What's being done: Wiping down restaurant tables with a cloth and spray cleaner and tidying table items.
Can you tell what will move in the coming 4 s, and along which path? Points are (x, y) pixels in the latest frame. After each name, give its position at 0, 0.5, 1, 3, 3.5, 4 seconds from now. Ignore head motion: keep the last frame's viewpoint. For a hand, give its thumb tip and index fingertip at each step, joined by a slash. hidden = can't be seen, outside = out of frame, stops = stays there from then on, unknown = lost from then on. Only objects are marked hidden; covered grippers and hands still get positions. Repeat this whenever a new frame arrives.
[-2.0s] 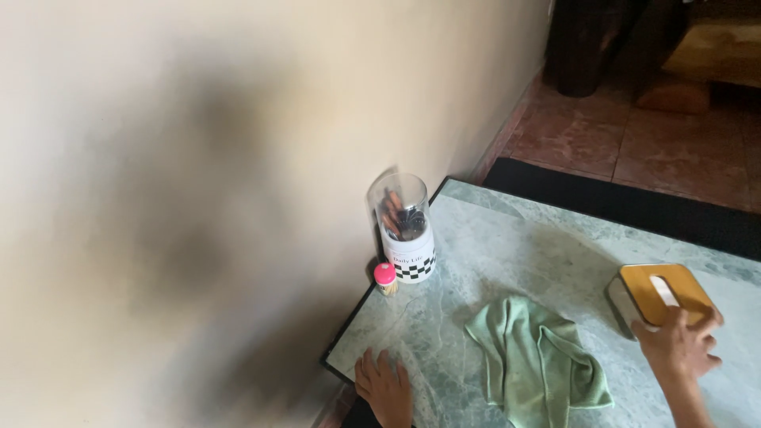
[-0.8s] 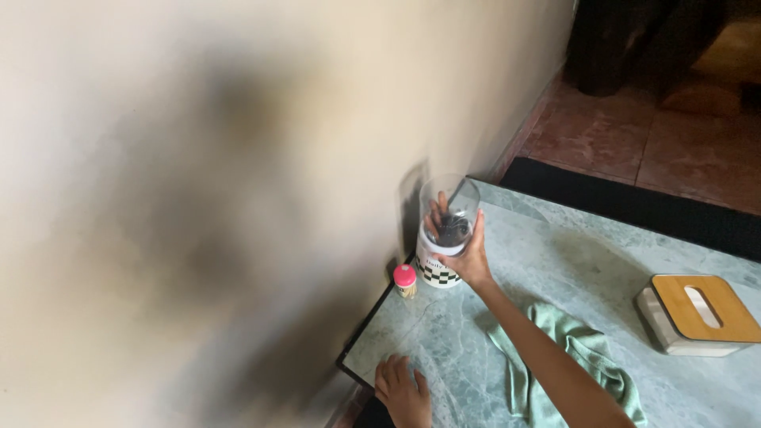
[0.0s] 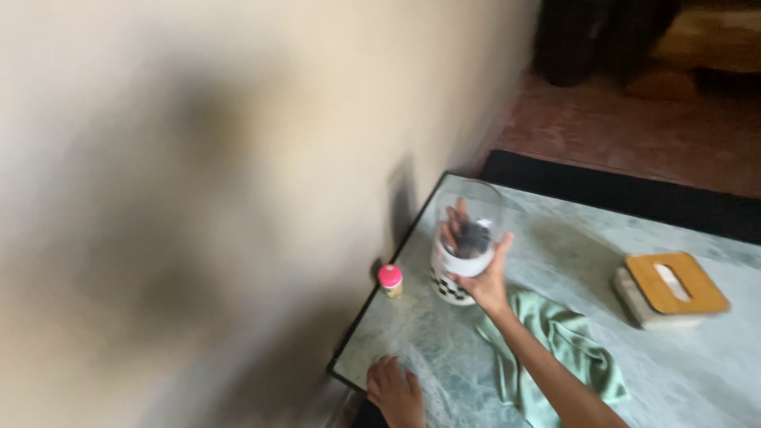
checkered cutlery holder with clear lid: (465, 246) (723, 331) (746, 349) (661, 336) stops
toothpick holder with pink cap: (391, 281) (391, 281) (391, 281) hidden hidden (354, 427)
green cloth: (556, 353) (556, 353) (556, 353) (369, 327) (564, 238) (413, 359)
right hand: (451, 277)/(516, 235) (664, 356)/outside (672, 365)/outside (382, 388)/(364, 355) (507, 280)/(509, 252) (433, 412)/(418, 384)

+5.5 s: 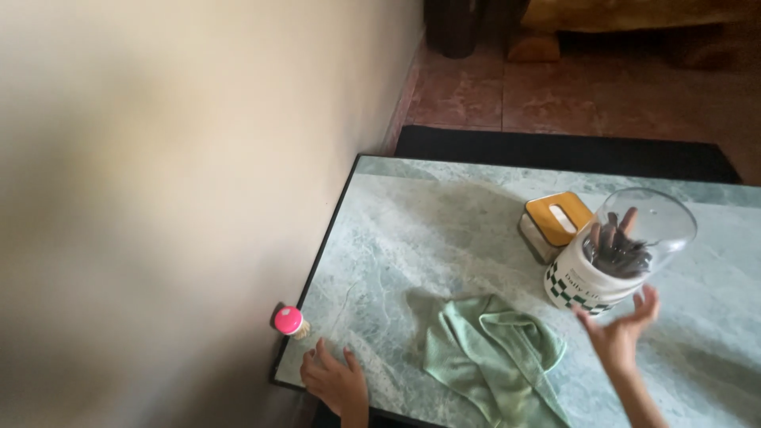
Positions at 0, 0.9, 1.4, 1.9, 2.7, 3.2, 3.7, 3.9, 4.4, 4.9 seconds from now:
checkered cutlery holder with clear lid: (611, 256) (376, 228) (329, 228) (327, 236) stops
tissue box with wooden lid: (554, 226) (554, 226) (554, 226) (554, 226) (396, 217) (365, 214) stops
toothpick holder with pink cap: (291, 323) (291, 323) (291, 323) (291, 323) (291, 323) (291, 323) (291, 323) (291, 323) (298, 315) (314, 284)
left hand: (347, 349)/(320, 341) (358, 345)/(334, 335) (356, 346)/(333, 337) (350, 348)/(328, 338) (349, 353)/(327, 343) (353, 354)/(331, 346) stops
right hand: (571, 314)/(658, 299) (375, 270)/(420, 216) (336, 269)/(375, 217) (542, 250)/(582, 218) (418, 238)/(423, 203) (379, 233)/(387, 188) (372, 238)/(390, 192) (381, 241)/(391, 210) (309, 322)/(294, 310) (387, 317)/(370, 296)

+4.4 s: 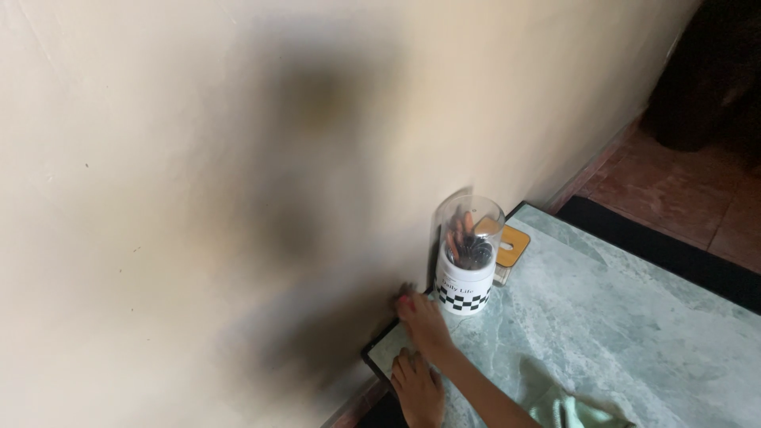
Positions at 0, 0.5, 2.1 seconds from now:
toothpick holder with pink cap: (405, 308) (430, 290) (430, 290)
green cloth: (577, 414) (577, 414) outside
right hand: (407, 321)/(400, 302) (482, 359)/(477, 330) outside

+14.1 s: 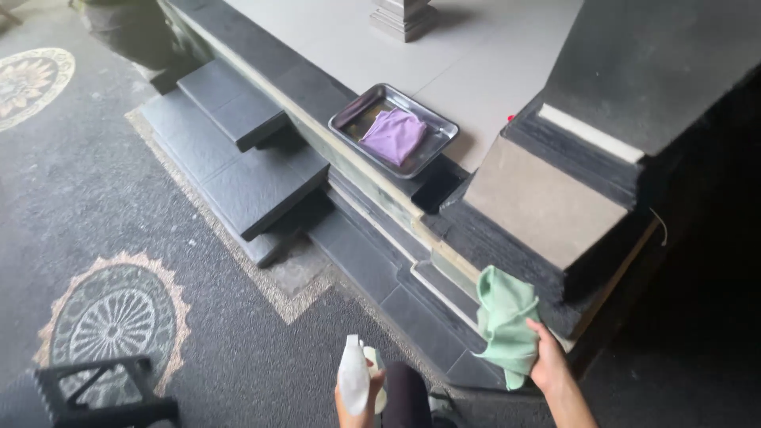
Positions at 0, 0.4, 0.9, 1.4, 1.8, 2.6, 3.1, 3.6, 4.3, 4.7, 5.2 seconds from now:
green cloth: (508, 323) (477, 382) outside outside outside outside (389, 413) (396, 416) (431, 421) (474, 370) (431, 385)
spray bottle with white trigger: hidden (379, 285) (393, 304) (396, 399) (384, 413) (379, 265) stops
right hand: (531, 321)/(518, 318) (498, 378)/(490, 379) outside outside outside outside outside outside outside/(475, 427) (605, 420)/(599, 399) (532, 397)/(502, 388)

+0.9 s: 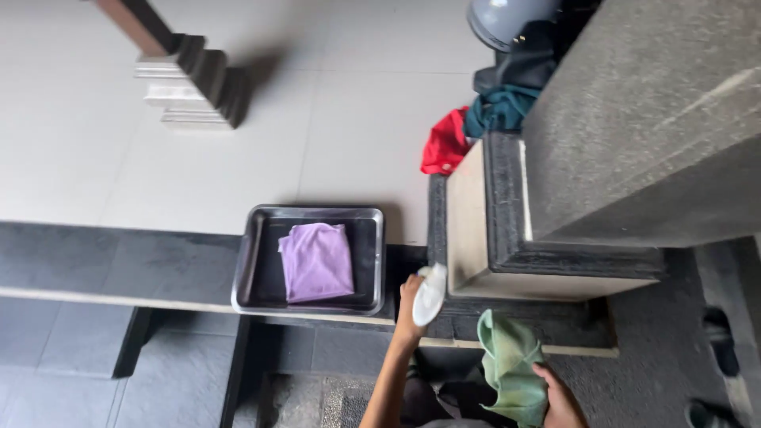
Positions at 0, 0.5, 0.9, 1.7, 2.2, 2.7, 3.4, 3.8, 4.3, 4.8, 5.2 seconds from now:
green cloth: (512, 366) (542, 401) (529, 399) (523, 365) (449, 361) (459, 361) (491, 343) (513, 286) (468, 314) (467, 335) (457, 327)
spray bottle with white trigger: (429, 296) (471, 362) (473, 383) (423, 290) stops
left hand: (447, 303)/(436, 285) (469, 375)/(471, 360) (468, 382)/(477, 359) (514, 408)/(500, 403) (539, 398)/(532, 393) (501, 366)/(499, 361) (461, 350)/(458, 333) (431, 299)/(425, 293) (390, 320)/(392, 308) (386, 364)/(388, 354) (396, 365)/(387, 352)
right hand: (536, 364)/(525, 368) (570, 408)/(556, 403) (565, 408)/(548, 397) (563, 373)/(550, 365) (548, 397)/(549, 384) (506, 370)/(514, 342) (543, 324)/(536, 326) (629, 252)/(612, 238) (552, 266)/(519, 272) (531, 299)/(530, 280) (522, 332)/(513, 296)

